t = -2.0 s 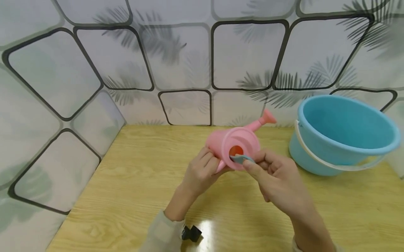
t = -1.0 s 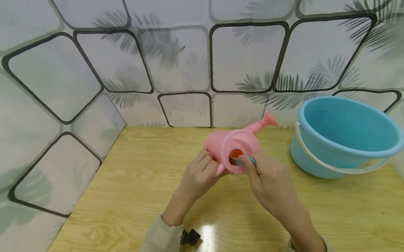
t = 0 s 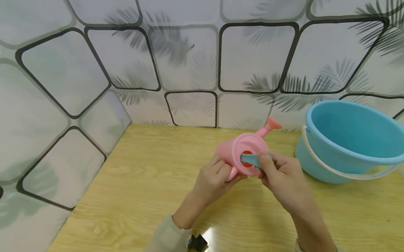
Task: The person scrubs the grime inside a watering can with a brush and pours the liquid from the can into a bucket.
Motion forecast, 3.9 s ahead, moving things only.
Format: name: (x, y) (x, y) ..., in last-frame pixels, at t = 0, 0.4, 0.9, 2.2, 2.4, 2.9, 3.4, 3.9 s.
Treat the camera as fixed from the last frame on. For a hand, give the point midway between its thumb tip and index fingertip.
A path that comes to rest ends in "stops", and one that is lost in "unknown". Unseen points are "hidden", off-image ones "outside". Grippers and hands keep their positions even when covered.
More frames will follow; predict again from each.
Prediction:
pink watering can: (242, 151) (243, 152) (243, 151) (249, 157) (249, 158) (247, 155) (243, 152) (242, 150)
blue scrub brush: (250, 160) (251, 159) (252, 158) (257, 166) (258, 166) (260, 162) (258, 162) (256, 162)
left hand: (238, 176) (239, 176) (240, 175) (244, 183) (245, 182) (243, 180) (239, 178) (238, 177)
right hand: (257, 162) (257, 165) (257, 164) (267, 172) (268, 171) (270, 167) (270, 167) (266, 168)

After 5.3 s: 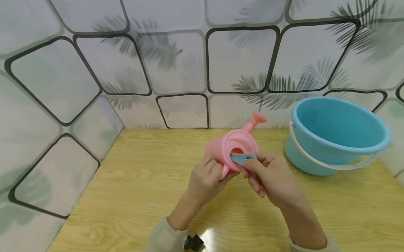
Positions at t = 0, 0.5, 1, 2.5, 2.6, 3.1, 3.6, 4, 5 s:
pink watering can: (231, 148) (231, 148) (233, 148) (238, 154) (238, 154) (238, 155) (239, 156) (240, 156) (245, 160)
blue scrub brush: (240, 158) (241, 154) (244, 154) (247, 160) (253, 158) (257, 160) (253, 160) (257, 161) (258, 167)
left hand: (230, 172) (230, 171) (231, 171) (236, 179) (234, 178) (234, 179) (235, 180) (236, 180) (237, 185)
right hand: (245, 165) (245, 159) (245, 158) (256, 164) (262, 163) (265, 164) (263, 164) (264, 164) (268, 174)

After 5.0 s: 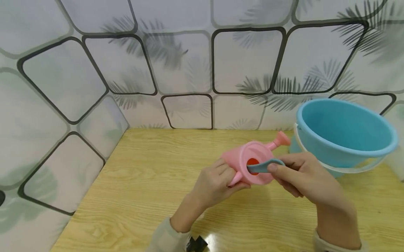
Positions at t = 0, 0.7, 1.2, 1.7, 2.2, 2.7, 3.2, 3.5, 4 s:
pink watering can: (249, 161) (251, 161) (248, 160) (246, 160) (244, 157) (252, 153) (252, 152) (249, 156) (247, 156)
blue scrub brush: (262, 167) (260, 164) (262, 165) (265, 162) (258, 158) (268, 155) (269, 153) (263, 161) (258, 163)
left hand: (241, 185) (242, 185) (239, 184) (238, 183) (235, 180) (240, 174) (237, 172) (234, 177) (233, 177)
right hand: (273, 175) (265, 167) (268, 169) (272, 166) (267, 162) (279, 158) (279, 159) (270, 165) (265, 170)

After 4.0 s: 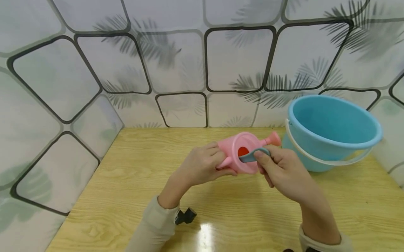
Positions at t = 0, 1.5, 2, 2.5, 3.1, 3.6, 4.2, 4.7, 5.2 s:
pink watering can: (241, 151) (235, 144) (234, 144) (236, 143) (235, 143) (240, 145) (243, 145) (249, 151) (245, 149)
blue scrub brush: (251, 157) (256, 149) (254, 147) (251, 146) (257, 145) (256, 149) (263, 151) (259, 154) (256, 155)
left hand: (228, 172) (227, 167) (231, 166) (235, 166) (237, 167) (239, 169) (239, 171) (242, 174) (237, 173)
right hand: (257, 163) (264, 154) (261, 151) (256, 150) (261, 149) (262, 153) (270, 156) (265, 159) (265, 161)

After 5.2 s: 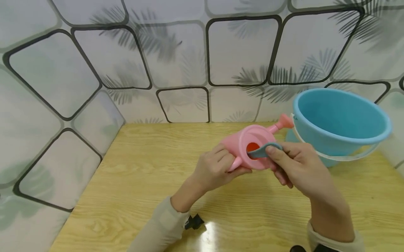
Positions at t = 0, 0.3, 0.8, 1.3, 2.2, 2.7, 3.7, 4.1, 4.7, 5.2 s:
pink watering can: (249, 146) (247, 146) (250, 153) (244, 144) (241, 141) (236, 139) (245, 144) (246, 144) (243, 144) (249, 147)
blue scrub brush: (261, 152) (258, 153) (265, 165) (257, 155) (255, 160) (254, 154) (258, 167) (262, 166) (262, 168) (265, 173)
left hand: (241, 170) (240, 170) (241, 173) (236, 162) (232, 158) (227, 155) (236, 161) (236, 161) (234, 159) (238, 164)
right hand: (270, 158) (264, 159) (263, 171) (257, 157) (251, 162) (248, 161) (252, 169) (252, 169) (257, 174) (258, 179)

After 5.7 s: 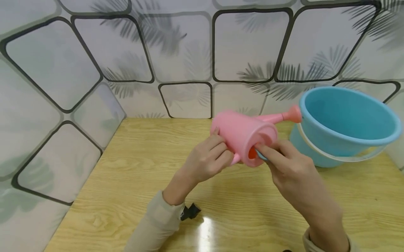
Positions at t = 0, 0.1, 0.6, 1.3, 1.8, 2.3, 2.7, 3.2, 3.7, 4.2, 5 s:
pink watering can: (244, 136) (241, 135) (242, 136) (238, 131) (251, 142) (246, 137) (250, 142) (252, 157) (242, 143) (233, 129) (246, 133)
blue scrub brush: (260, 155) (258, 156) (267, 156) (261, 146) (264, 162) (267, 142) (268, 149) (268, 159) (255, 148) (259, 144) (269, 144)
left hand: (233, 155) (231, 153) (230, 153) (233, 155) (241, 159) (245, 159) (241, 164) (239, 174) (231, 161) (231, 149) (245, 159)
right hand: (257, 153) (255, 153) (271, 166) (266, 154) (261, 165) (271, 147) (271, 154) (266, 163) (260, 153) (263, 151) (272, 150)

